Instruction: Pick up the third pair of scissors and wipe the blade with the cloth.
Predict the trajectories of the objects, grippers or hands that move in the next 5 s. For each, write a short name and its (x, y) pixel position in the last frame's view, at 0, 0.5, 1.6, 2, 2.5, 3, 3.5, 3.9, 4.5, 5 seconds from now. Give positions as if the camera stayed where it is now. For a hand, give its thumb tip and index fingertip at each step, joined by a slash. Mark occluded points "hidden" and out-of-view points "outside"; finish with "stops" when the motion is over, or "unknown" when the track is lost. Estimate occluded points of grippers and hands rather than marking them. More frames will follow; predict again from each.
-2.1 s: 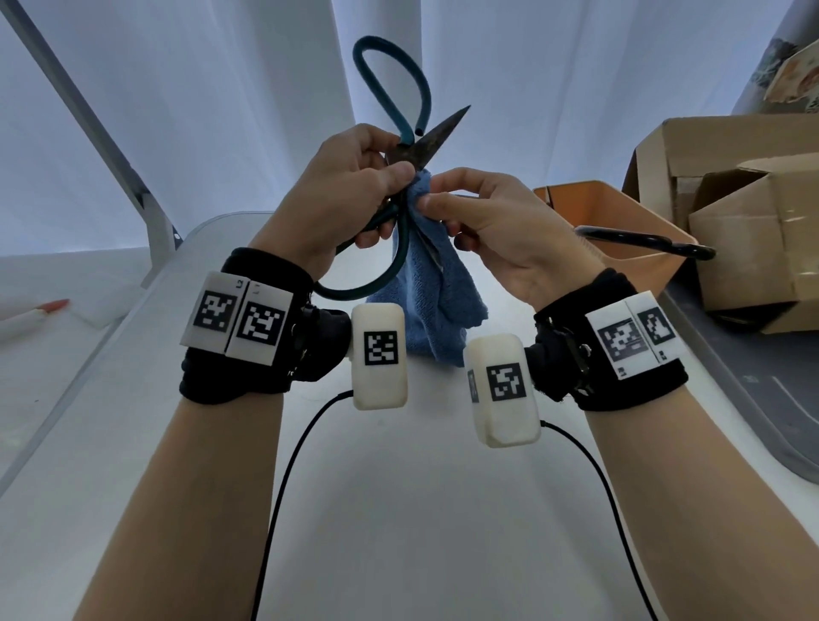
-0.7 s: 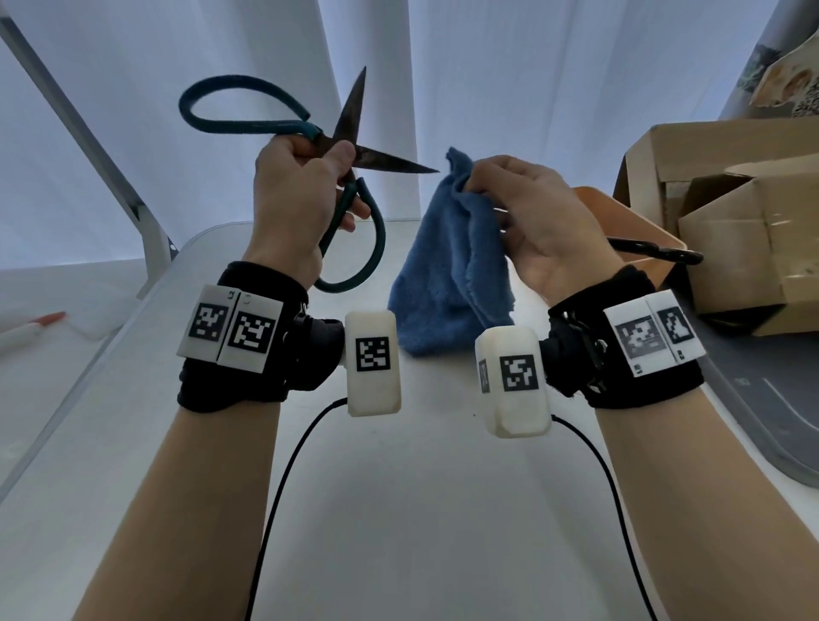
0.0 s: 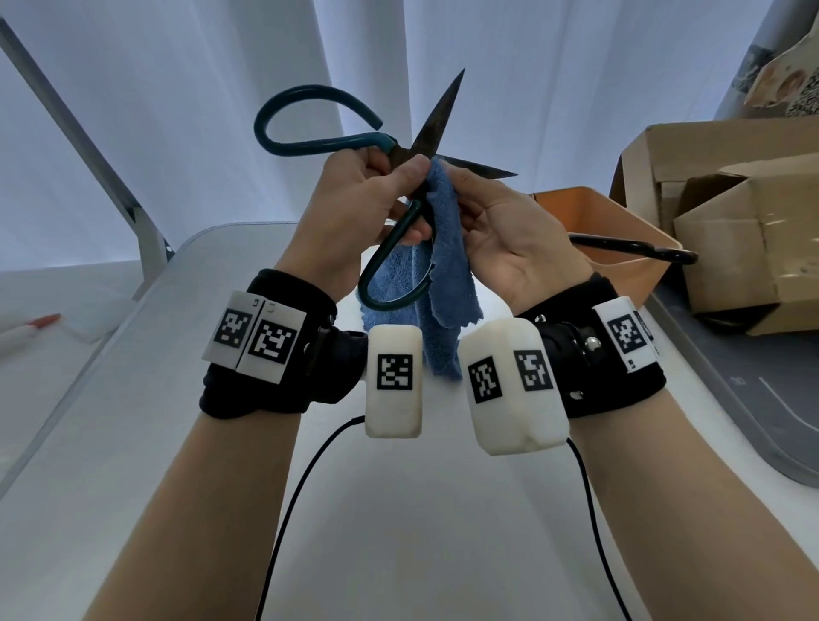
teal-handled scissors: (407, 164) (403, 165) (399, 164) (407, 162) (404, 153) (362, 149) (326, 164) (333, 171) (360, 182) (345, 179)
blue cloth: (433, 271) (432, 273) (430, 274) (431, 265) (433, 257) (444, 256) (455, 218) (406, 272) (420, 290) (417, 290)
left hand: (423, 159)/(418, 174) (420, 162)/(411, 179) (416, 164)/(411, 179) (422, 156)/(415, 178) (415, 151)/(407, 172) (374, 147)/(359, 157) (336, 165)/(332, 180) (344, 176)/(340, 185) (374, 186)/(366, 196) (359, 182)/(354, 190)
right hand: (437, 173)/(429, 180) (435, 180)/(434, 178) (447, 184)/(452, 178) (440, 168)/(431, 179) (436, 157)/(435, 155) (467, 156)/(476, 158) (488, 124)/(465, 133) (418, 182)/(423, 137) (405, 218)/(406, 187) (408, 213)/(408, 183)

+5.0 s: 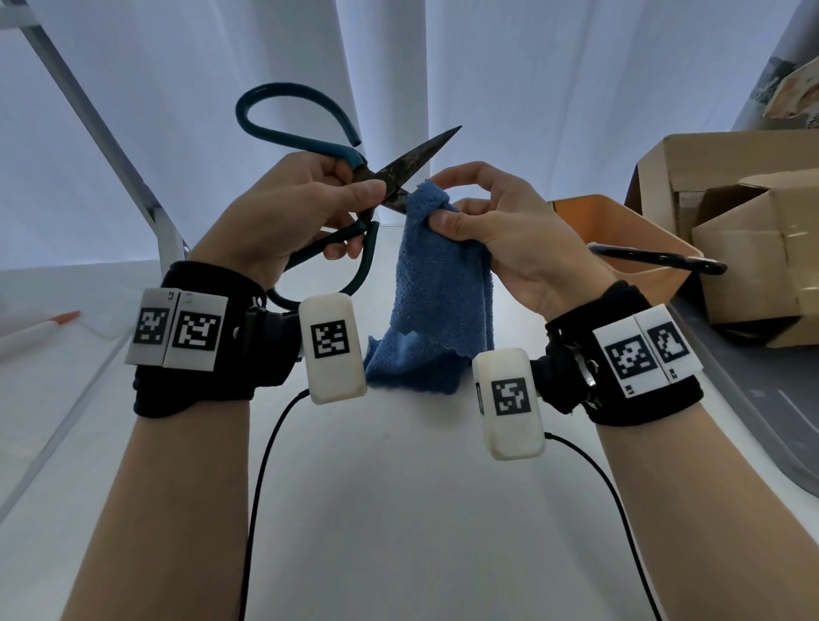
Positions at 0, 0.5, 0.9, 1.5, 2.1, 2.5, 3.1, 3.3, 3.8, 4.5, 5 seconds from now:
teal-handled scissors: (367, 184) (353, 180) (355, 188) (382, 192) (409, 188) (404, 183) (363, 168) (320, 168) (380, 195) (426, 196) (414, 194)
blue cloth: (435, 294) (443, 293) (445, 280) (437, 287) (445, 287) (448, 288) (449, 298) (459, 295) (435, 265) (474, 248) (481, 238)
left hand: (381, 188)/(376, 195) (362, 181)/(357, 191) (369, 195)/(363, 204) (395, 196)/(386, 201) (416, 191)/(411, 190) (410, 184)/(404, 183) (367, 165)/(367, 166) (324, 163)/(328, 166) (382, 198)/(381, 200) (427, 203)/(426, 202) (416, 205)/(413, 207)
right hand: (429, 219)/(429, 189) (451, 217)/(447, 194) (482, 181)/(485, 177) (421, 212)/(443, 198) (425, 212)/(443, 191) (422, 206)/(443, 190) (426, 220)/(443, 199) (450, 202)/(463, 189) (446, 199)/(443, 178) (475, 182)/(483, 165) (493, 174)/(506, 152)

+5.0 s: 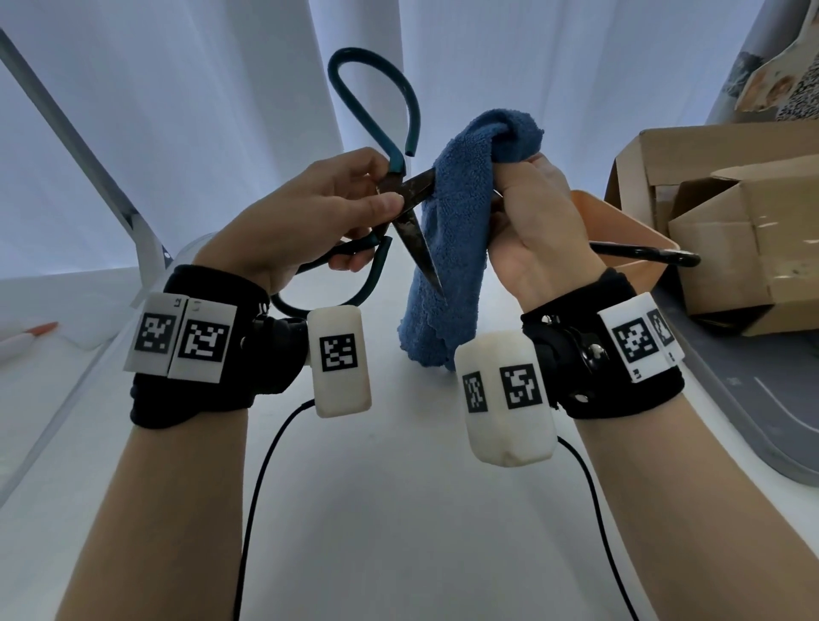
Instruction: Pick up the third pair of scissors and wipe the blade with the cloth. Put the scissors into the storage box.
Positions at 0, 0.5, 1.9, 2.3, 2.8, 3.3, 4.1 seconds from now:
teal-handled scissors: (390, 195) (350, 224) (375, 158) (398, 176) (566, 186) (620, 240) (577, 222)
blue cloth: (457, 237) (455, 227) (459, 349) stops
left hand: (393, 205)/(390, 208) (351, 232)/(348, 232) (351, 135)/(365, 149) (331, 172)/(384, 190) (548, 185)/(560, 212) (605, 175)/(600, 230) (452, 303)/(446, 303)
right hand: (469, 173)/(483, 150) (431, 170)/(451, 154) (434, 177)/(424, 199) (456, 176)/(438, 203) (621, 150)/(621, 146) (672, 180)/(682, 202) (439, 333)/(445, 310)

